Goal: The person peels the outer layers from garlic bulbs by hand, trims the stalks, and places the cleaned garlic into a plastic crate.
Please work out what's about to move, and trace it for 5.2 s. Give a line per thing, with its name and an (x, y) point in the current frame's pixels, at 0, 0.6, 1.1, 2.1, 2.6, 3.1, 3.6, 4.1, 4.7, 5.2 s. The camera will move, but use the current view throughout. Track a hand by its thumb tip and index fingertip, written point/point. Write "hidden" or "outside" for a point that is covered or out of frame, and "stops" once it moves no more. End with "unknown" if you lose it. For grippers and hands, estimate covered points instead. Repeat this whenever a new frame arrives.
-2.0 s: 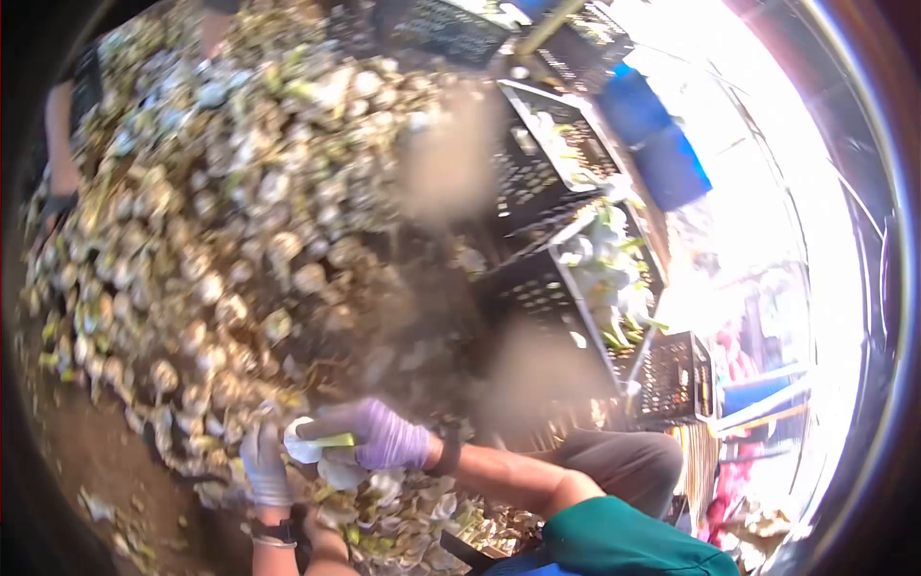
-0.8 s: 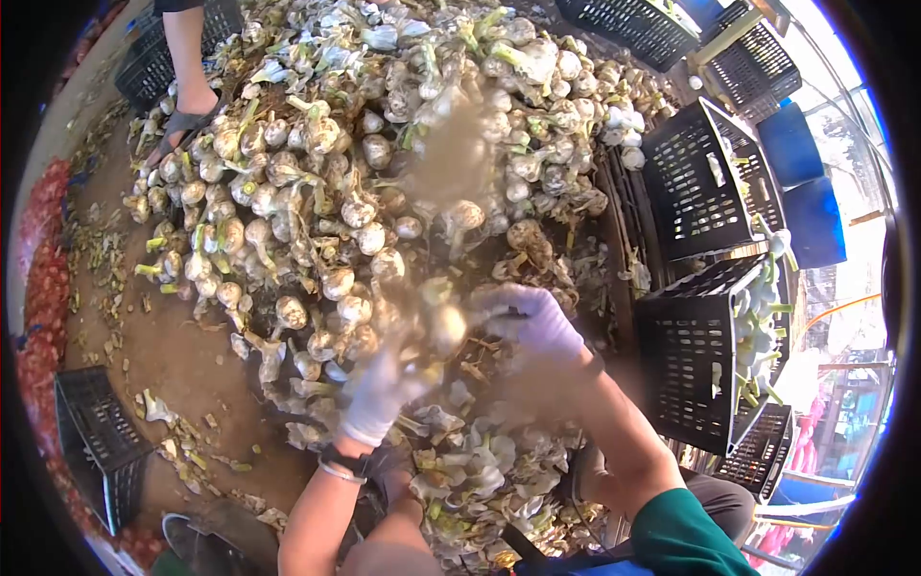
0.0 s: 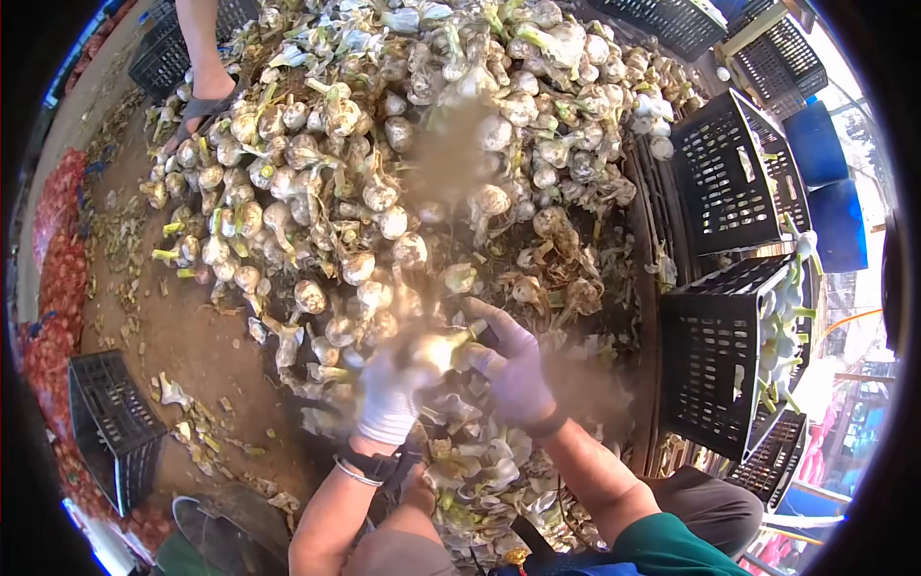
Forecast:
garlic bulb with pale stalk: (432, 353) (435, 357) (425, 362) (496, 329) (810, 360) hidden hidden hidden hidden hidden
large garlic bulb with pale stalk: hidden hidden hidden (528, 289) (528, 289) (496, 345) (449, 376) (442, 376) (436, 381) (444, 394)
left hand: (439, 372)/(429, 332) (417, 345)/(427, 344) (386, 340)/(428, 350) (435, 409)/(439, 400) (453, 439)/(457, 425) (494, 382)/(470, 339) (478, 397)/(443, 350) (453, 386)/(434, 353) (405, 355)/(432, 356) (433, 376)/(443, 380)
right hand: (470, 347)/(470, 309) (466, 359)/(457, 349) (505, 331)/(484, 315) (511, 326)/(511, 323) (679, 297)/(676, 264) (519, 341)/(508, 344) (464, 358)/(473, 319) (472, 365)/(470, 321) (469, 373)/(469, 325) (463, 381)/(442, 357)

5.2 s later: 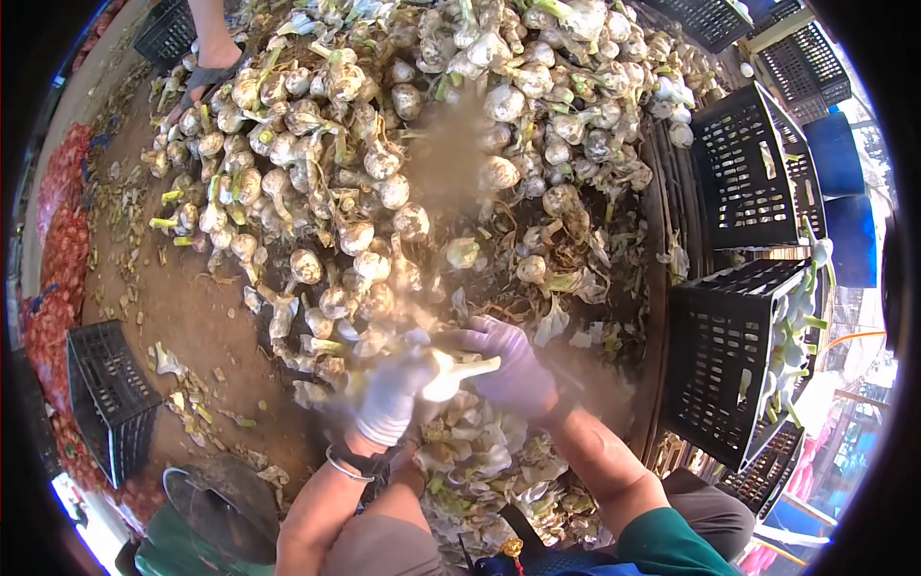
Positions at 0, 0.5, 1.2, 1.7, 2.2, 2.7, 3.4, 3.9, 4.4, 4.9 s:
large garlic bulb with pale stalk: (436, 376) (447, 367) (460, 395) (469, 357) (462, 337) (477, 330) (483, 336) (486, 334) (799, 376) hidden
left hand: (425, 356)/(437, 360) (425, 351)/(424, 329) (445, 363)/(446, 362) (504, 504)/(509, 492) (450, 369)/(443, 346) (442, 369)/(439, 364) (420, 368)/(415, 367) (467, 359)/(461, 341) (469, 449)/(484, 428) (416, 344)/(416, 309)
right hand: (457, 362)/(436, 336) (478, 350)/(465, 341) (474, 366)/(469, 368) (496, 342)/(494, 335) (487, 343)/(490, 327) (500, 332)/(505, 314) (514, 335)/(508, 332) (521, 329)/(501, 331) (756, 339)/(760, 310) (466, 251)/(460, 243)

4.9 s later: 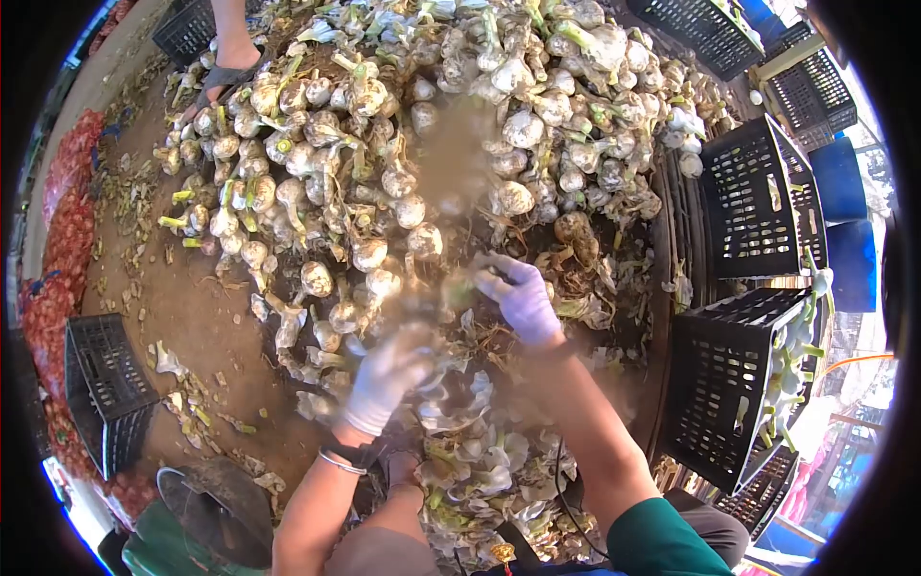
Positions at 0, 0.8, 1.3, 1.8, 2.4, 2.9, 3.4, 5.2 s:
garlic bulb with green stalk: (456, 291) (432, 377) (432, 367) (426, 371) (420, 371) (422, 361) (420, 361) (470, 375)
left hand: (428, 365)/(428, 329) (444, 399)/(438, 363) (438, 371)/(424, 344) (443, 379)/(419, 347) (414, 360)/(415, 347) (440, 379)/(415, 347) (400, 350)/(413, 337) (409, 387)/(397, 357)
right hand: (480, 275)/(474, 266) (455, 351)/(457, 320) (470, 355)/(462, 319) (453, 365)/(448, 335) (450, 367)/(447, 327) (446, 358)/(438, 344) (446, 365)/(437, 344) (490, 366)/(492, 362)

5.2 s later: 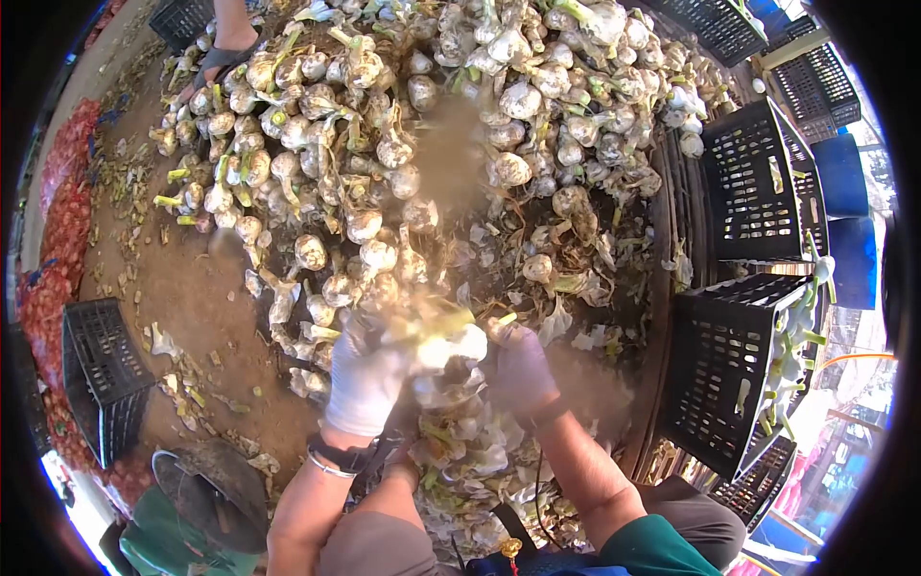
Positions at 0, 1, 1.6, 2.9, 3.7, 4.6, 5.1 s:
garlic bulb with green stalk: (463, 343) (441, 345) (417, 361) (411, 383) (402, 361) (399, 320) (402, 326)
garlic bulb with yellow-green stalk: (537, 268) (537, 268) (490, 295) (425, 341) (459, 344) (493, 296) (494, 300)
left hand: (400, 355)/(387, 324) (375, 318)/(405, 309) (456, 351)/(443, 318) (425, 340)/(431, 327) (418, 339)/(429, 328) (420, 305)/(421, 305) (419, 302)/(426, 300)
right hand: (486, 341)/(488, 336) (471, 328)/(458, 323) (499, 304)/(505, 301) (456, 344)/(445, 325) (483, 317)/(473, 323) (521, 287)/(514, 294) (520, 294)/(509, 299)

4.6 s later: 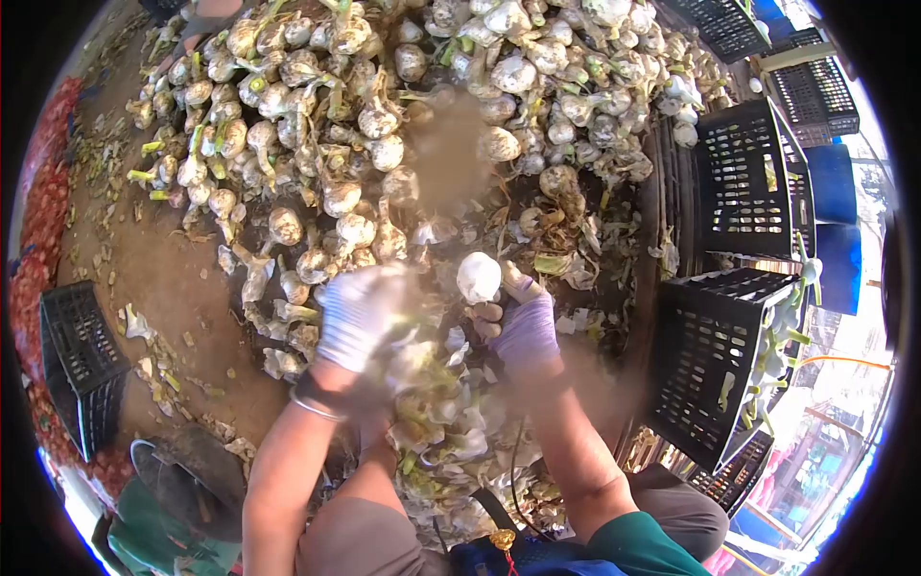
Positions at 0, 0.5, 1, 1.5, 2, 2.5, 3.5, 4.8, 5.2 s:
garlic bulb with green stalk: (377, 300) (380, 305) (544, 321) hidden hidden hidden hidden hidden hidden
garlic bulb with yellow-green stalk: (478, 276) (479, 281) (591, 270) hidden hidden hidden hidden hidden hidden
small garlic bulb with pale stalk: (531, 220) (531, 220) (531, 220) (531, 220) (445, 296) (426, 306) (418, 310) (385, 314) (413, 337)
left hand: (400, 284)/(401, 283) (398, 281)/(406, 278) (428, 294)/(428, 293) (448, 395)/(460, 383) (438, 312)/(436, 263) (427, 333)/(443, 294) (424, 338)/(424, 302) (355, 285)/(398, 301) (369, 313)/(352, 273)
right hand: (507, 268)/(500, 274) (505, 275)/(494, 280) (589, 292)/(581, 272) (579, 216)/(590, 183) (491, 278)/(492, 231) (451, 282)/(447, 259) (440, 288)/(432, 267) (459, 302)/(459, 250) (439, 313)/(431, 316)

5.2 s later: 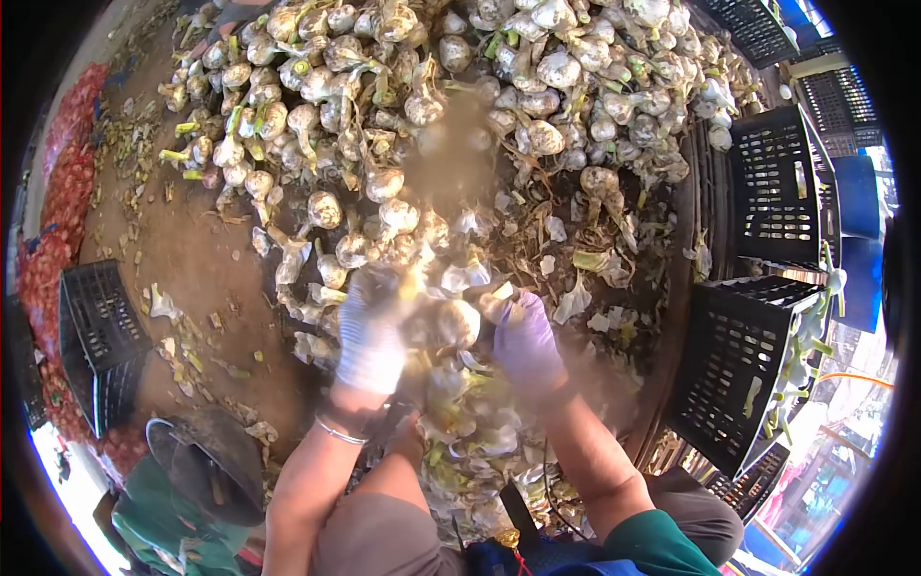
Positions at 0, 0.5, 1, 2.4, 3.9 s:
small garlic bulb with pale stalk: (455, 324) (470, 309) (456, 337) (340, 373) hidden
garlic bulb with dirty skin: hidden hidden hidden (439, 382) (402, 322)
left hand: (414, 297)/(398, 256) (439, 338)/(437, 343) (434, 343)/(442, 344) (353, 346)/(360, 336) (407, 344)/(402, 305)
right hand: (484, 300)/(475, 304) (497, 302)/(493, 291) (480, 338)/(479, 323) (478, 384)/(457, 358) (424, 301)/(427, 270)

